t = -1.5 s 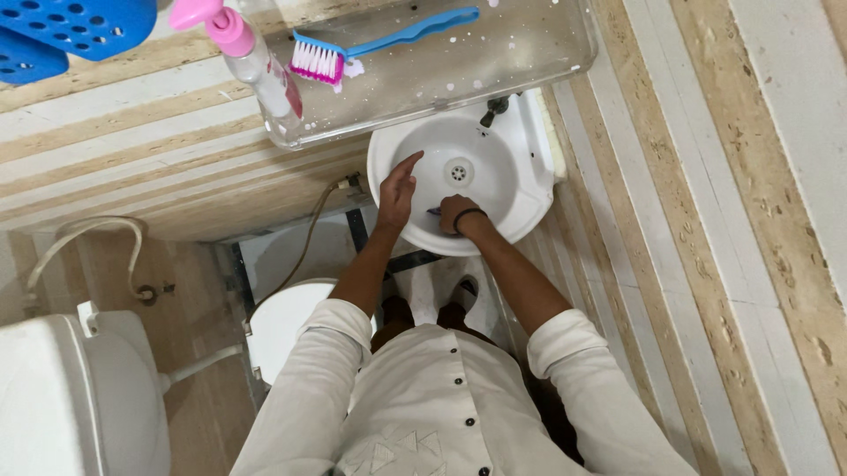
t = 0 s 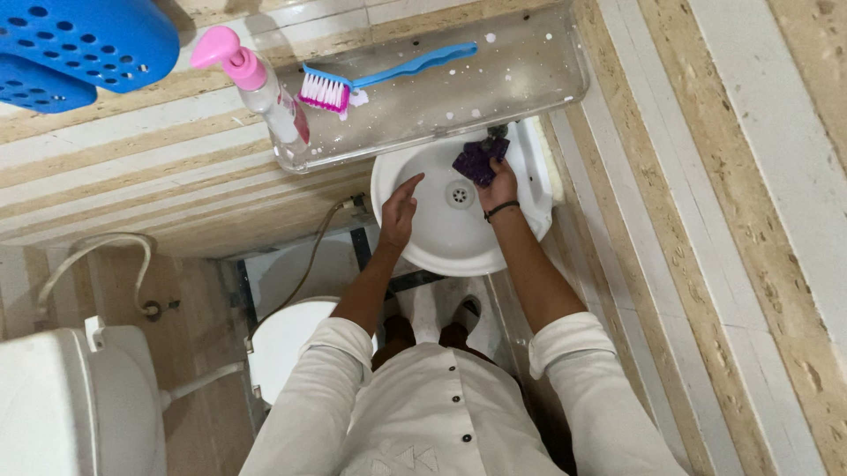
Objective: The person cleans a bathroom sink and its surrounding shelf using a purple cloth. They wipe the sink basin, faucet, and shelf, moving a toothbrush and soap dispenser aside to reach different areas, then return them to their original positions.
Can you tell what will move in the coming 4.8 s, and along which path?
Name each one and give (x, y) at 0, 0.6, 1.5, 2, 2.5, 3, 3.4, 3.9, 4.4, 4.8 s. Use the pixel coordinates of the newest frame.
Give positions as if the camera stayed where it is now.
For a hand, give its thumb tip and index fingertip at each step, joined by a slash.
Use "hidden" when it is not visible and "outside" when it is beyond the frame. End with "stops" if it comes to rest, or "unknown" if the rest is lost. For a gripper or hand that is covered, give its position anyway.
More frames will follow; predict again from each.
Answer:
purple cloth: (479, 159) (454, 167) (395, 170) (389, 171) (389, 175) (383, 180) (380, 198) (392, 217) (418, 239) (449, 258)
left hand: (413, 198)/(419, 177) (394, 185)/(401, 167) (352, 202)/(354, 181) (361, 212)/(360, 193) (364, 210)/(362, 191) (357, 207)/(360, 188) (353, 215)/(359, 196) (367, 227)/(374, 208) (395, 241)/(404, 219) (429, 246)/(439, 226)
right hand: (492, 158)/(489, 143) (457, 165)/(457, 158) (395, 182)/(384, 160) (405, 184)/(390, 160) (404, 188)/(390, 166) (394, 202)/(383, 177) (388, 219)/(381, 194) (397, 240)/(393, 213) (424, 261)/(422, 234) (452, 273)/(452, 247)

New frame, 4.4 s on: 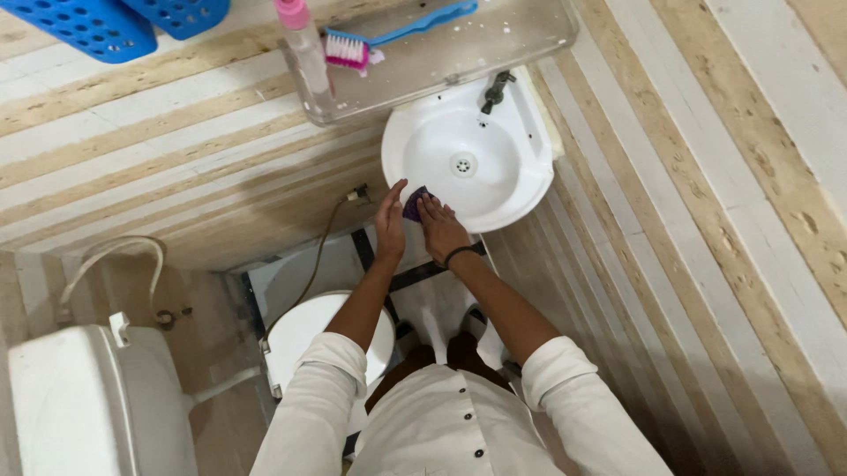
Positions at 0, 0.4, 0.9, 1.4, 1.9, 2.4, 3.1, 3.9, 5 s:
purple cloth: (418, 205) (450, 219) (499, 207) (517, 186) (527, 167) (521, 149) (509, 131) (492, 145) (469, 129)
left hand: (397, 203)/(403, 182) (430, 203)/(436, 184) (463, 197)/(470, 179) (473, 180)/(479, 163) (486, 164)/(491, 148) (481, 152)/(486, 136) (468, 151)/(470, 135) (447, 152)/(448, 136) (422, 141)/(425, 125)
right hand: (427, 226)/(421, 201) (455, 233)/(452, 209) (486, 227)/(489, 202) (508, 204)/(512, 178) (518, 184)/(522, 159) (519, 169)/(520, 141) (508, 145)/(510, 122) (505, 139)/(501, 131) (481, 125)/(477, 117)

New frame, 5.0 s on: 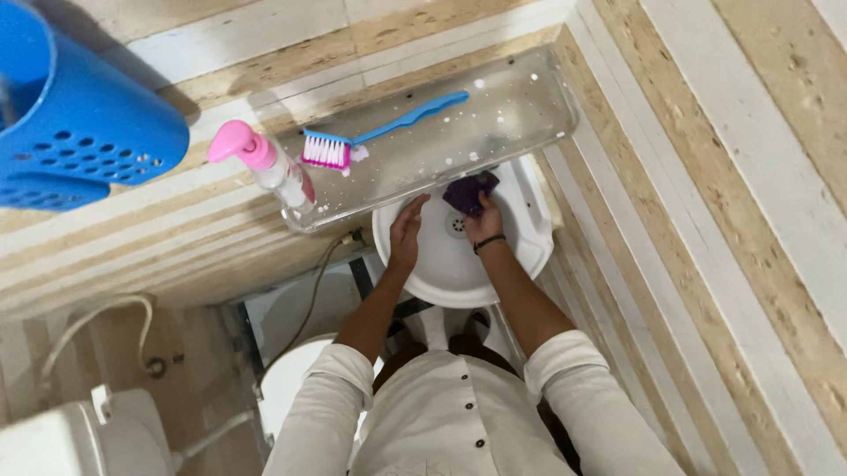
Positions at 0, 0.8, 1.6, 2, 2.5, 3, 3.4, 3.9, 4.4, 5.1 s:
purple cloth: (468, 193) (473, 192) (481, 190) (474, 211) (449, 220) (466, 206) (452, 219) (457, 229) (451, 216) (452, 217)
right hand: (482, 190)/(477, 181) (481, 190)/(479, 184) (485, 191)/(491, 180) (478, 211)/(478, 205) (463, 235)/(447, 223) (476, 211)/(473, 201) (465, 233)/(450, 215) (467, 231)/(458, 224) (460, 233)/(451, 221) (461, 233)/(453, 218)

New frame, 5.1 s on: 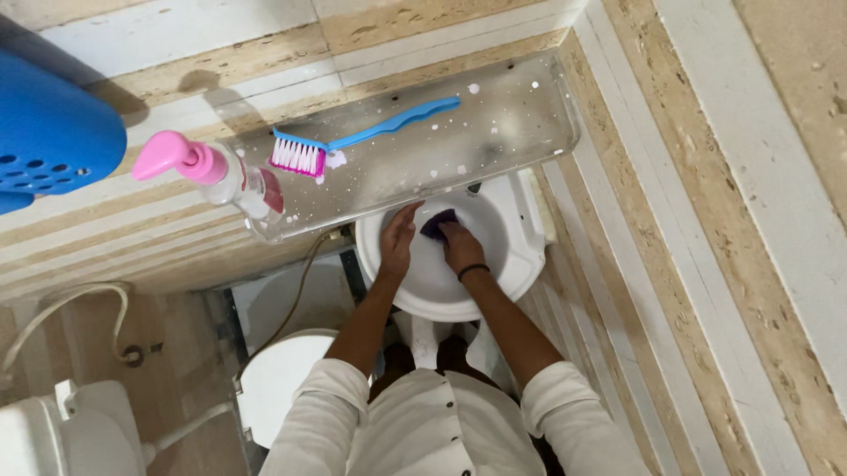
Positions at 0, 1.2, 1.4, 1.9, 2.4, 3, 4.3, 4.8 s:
purple cloth: (439, 223) (448, 232) (453, 214) (453, 221) (449, 230) (444, 221) (446, 242) (434, 236)
right hand: (448, 241)/(441, 225) (461, 230)/(455, 223) (464, 228)/(463, 218) (463, 232)/(458, 205) (448, 247)/(439, 233) (451, 238)/(439, 229) (451, 244)/(446, 232) (439, 250)/(432, 233)

